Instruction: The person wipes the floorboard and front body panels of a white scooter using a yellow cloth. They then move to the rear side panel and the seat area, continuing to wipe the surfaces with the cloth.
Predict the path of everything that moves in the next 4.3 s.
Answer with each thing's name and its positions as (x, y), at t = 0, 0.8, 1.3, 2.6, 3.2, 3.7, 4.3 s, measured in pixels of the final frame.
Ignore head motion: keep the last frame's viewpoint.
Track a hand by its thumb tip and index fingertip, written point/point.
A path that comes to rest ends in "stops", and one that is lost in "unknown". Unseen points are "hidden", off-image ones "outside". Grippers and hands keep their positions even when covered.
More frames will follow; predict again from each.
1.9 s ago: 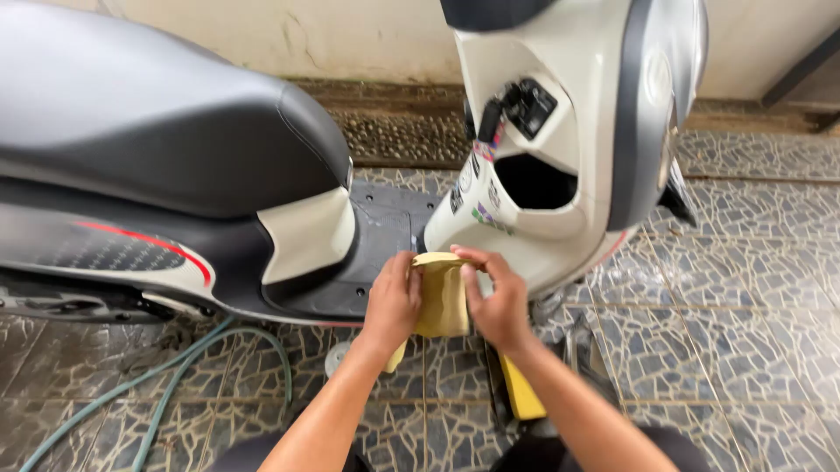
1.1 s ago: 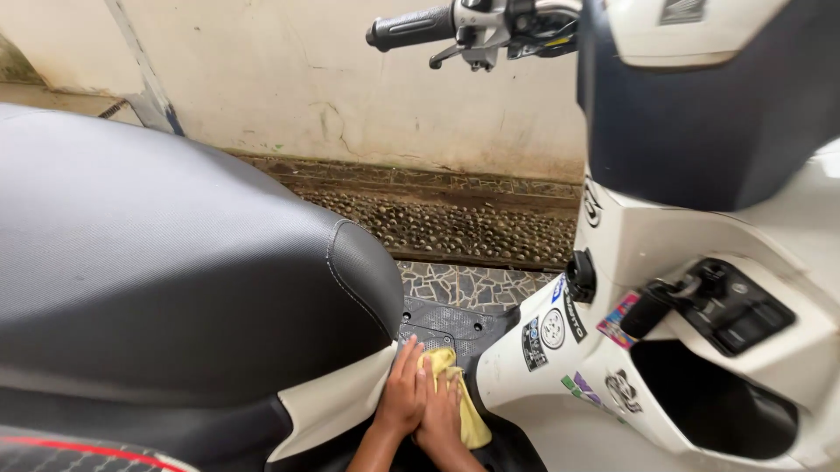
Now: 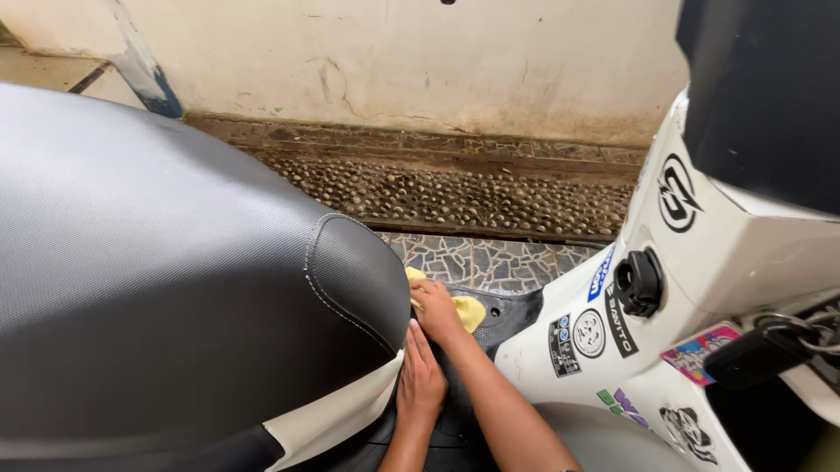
yellow cloth: (449, 304) (452, 298) (460, 314) outside outside outside outside
left hand: (427, 359)/(413, 325) (421, 356)/(407, 323) (422, 356)/(408, 322) (463, 458)/(453, 428) outside outside outside
right hand: (413, 306)/(404, 292) (432, 315)/(430, 296) (449, 322)/(440, 289) outside/(466, 450) outside outside outside

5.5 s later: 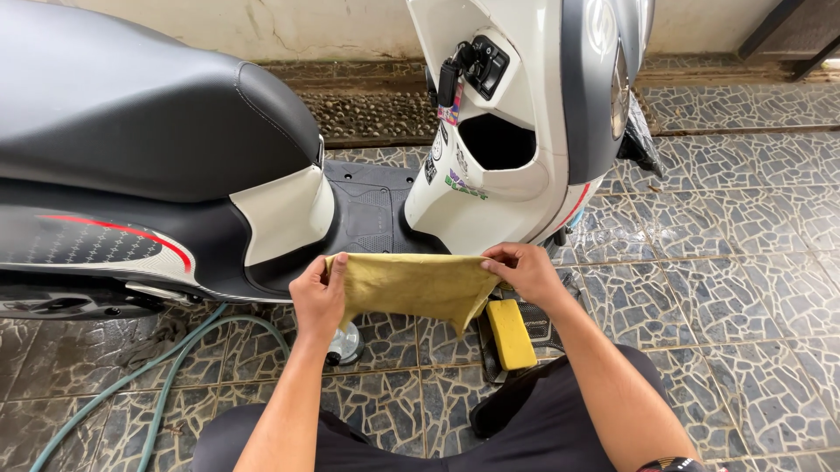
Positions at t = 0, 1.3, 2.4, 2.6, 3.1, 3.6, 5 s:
yellow cloth: (415, 285) (396, 281) (406, 282) (412, 283) (410, 287) (417, 283) (420, 270)
left hand: (342, 255)/(341, 277) (300, 255)/(315, 282) (325, 258)/(336, 266) (347, 266)/(350, 269) (324, 258)/(333, 279) (346, 262)/(357, 277) (331, 256)/(326, 250)
right hand: (488, 267)/(483, 259) (487, 254)/(490, 247) (485, 250)/(487, 234) (476, 249)/(478, 238) (489, 238)/(485, 233) (478, 255)/(476, 248) (499, 237)/(496, 235)

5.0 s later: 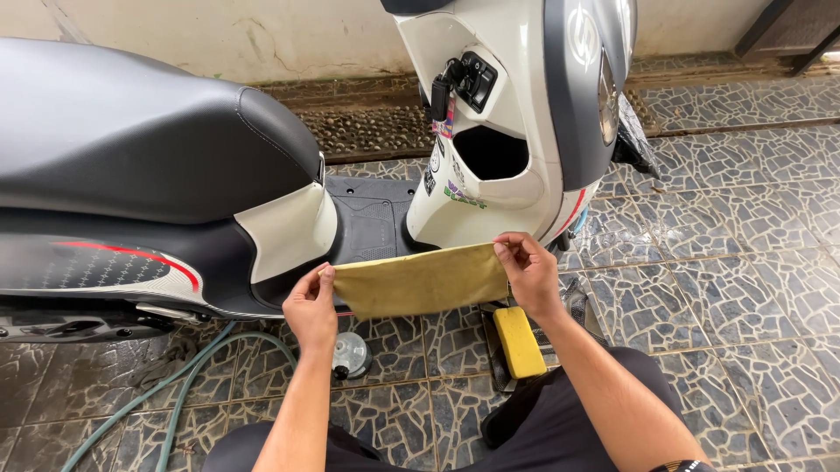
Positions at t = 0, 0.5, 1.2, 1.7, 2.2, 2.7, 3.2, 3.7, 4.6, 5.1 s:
yellow cloth: (420, 281) (421, 274) (420, 277) (422, 279) (420, 282) (422, 283) (415, 269) (418, 283) (428, 298) (436, 294)
left hand: (332, 270)/(326, 264) (334, 267)/(320, 274) (334, 267)/(323, 277) (331, 272)/(325, 283) (335, 270)/(325, 280) (336, 271)/(330, 283) (326, 262)/(326, 276) (323, 268)/(318, 279) (360, 284)/(366, 288) (376, 299)/(378, 292)
right hand: (496, 245)/(493, 243) (499, 245)/(496, 242) (491, 251)/(487, 249) (489, 251)/(486, 248) (489, 254)/(484, 251) (486, 254)/(483, 252) (506, 240)/(504, 238) stops

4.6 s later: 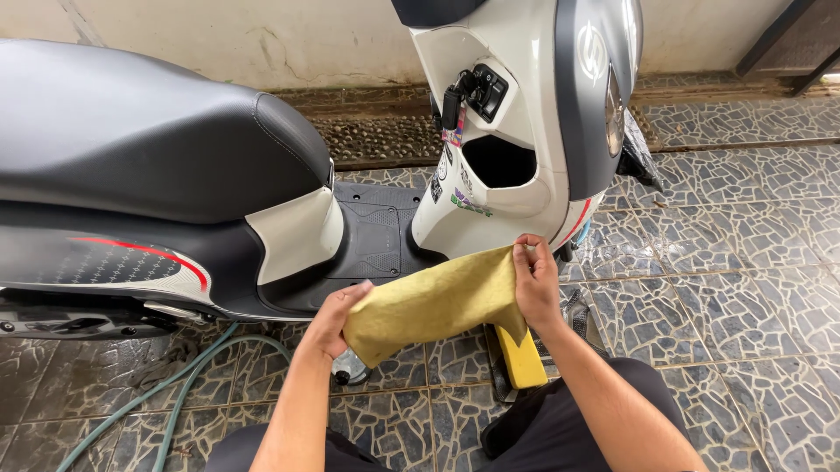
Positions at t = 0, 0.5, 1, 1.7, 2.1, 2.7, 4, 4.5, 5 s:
left hand: (367, 286)/(372, 291) (382, 301)/(383, 294) (374, 294)/(372, 282) (352, 280)/(357, 282) (346, 276)/(359, 279) (388, 297)/(411, 292) (384, 291)/(350, 281) (404, 323)/(408, 299) (396, 294)/(397, 292)
right hand: (519, 248)/(514, 245) (515, 249)/(513, 246) (525, 247)/(522, 241) (518, 246)/(509, 251) (517, 249)/(507, 251) (440, 296)/(439, 292) (453, 303)/(450, 268) (456, 311)/(456, 298) (455, 300)/(450, 288)

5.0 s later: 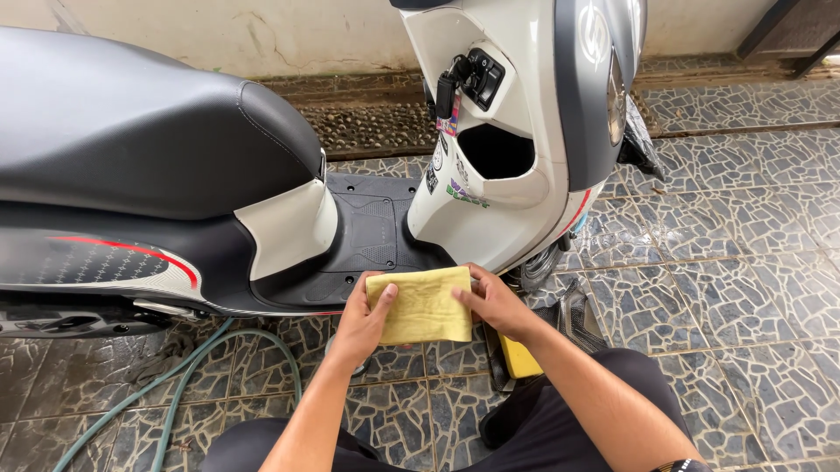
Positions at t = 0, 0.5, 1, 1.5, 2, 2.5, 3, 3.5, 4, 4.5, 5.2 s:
yellow cloth: (421, 305) (425, 316) (436, 332) (452, 362) (424, 334) (420, 341) (446, 347) (439, 372) (429, 337) (421, 337) (417, 344)
left hand: (393, 285)/(395, 283) (407, 315)/(404, 302) (432, 365)/(435, 359) (429, 330)/(437, 313) (412, 313)/(411, 315) (412, 351)/(405, 356) (431, 343)/(419, 319) (425, 318)/(428, 292) (427, 313)/(413, 320) (414, 351)/(409, 352) (409, 355)/(406, 354)
right hand: (453, 290)/(448, 277) (451, 299)/(449, 291) (444, 313)/(431, 274) (438, 328)/(403, 379) (413, 364)/(437, 363) (425, 347)/(424, 334) (449, 337)/(439, 346) (442, 367)/(395, 416) (420, 365)/(435, 356) (430, 333)/(431, 326) (427, 358)/(421, 336)

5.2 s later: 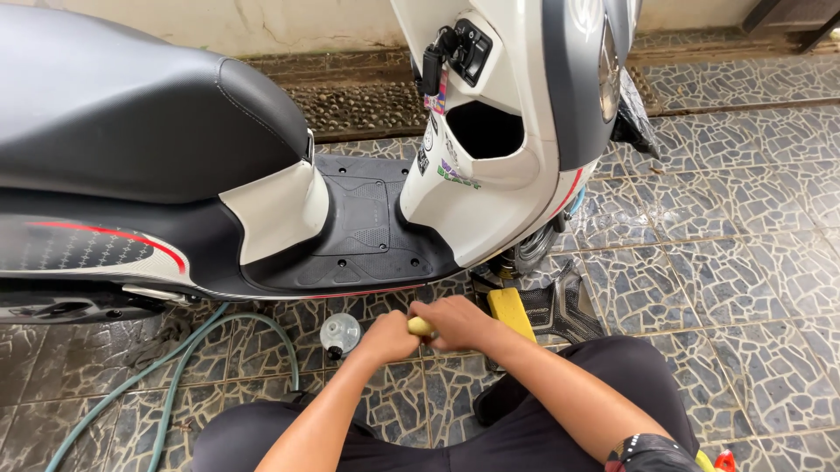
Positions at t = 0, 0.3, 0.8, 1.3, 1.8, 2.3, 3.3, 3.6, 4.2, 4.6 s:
yellow cloth: (419, 326) (441, 339) (441, 386) (430, 316) (427, 323) (431, 330) (438, 331) (437, 320) (440, 289) (425, 305)
left hand: (410, 337)/(407, 336) (417, 339)/(417, 329) (452, 322)/(451, 305) (415, 302)/(414, 300) (427, 336)/(419, 338) (448, 351)/(424, 356) (434, 305)/(427, 347) (431, 297)/(438, 317) (423, 284)/(429, 265) (420, 274)/(411, 275)
right hand: (428, 341)/(422, 318) (442, 328)/(436, 347) (448, 403)/(372, 421) (432, 333)/(430, 327) (436, 322)/(432, 311) (431, 317)/(424, 306) (441, 346)/(436, 327) (434, 333)/(430, 312) (450, 284)/(449, 282) (427, 315)/(425, 277)

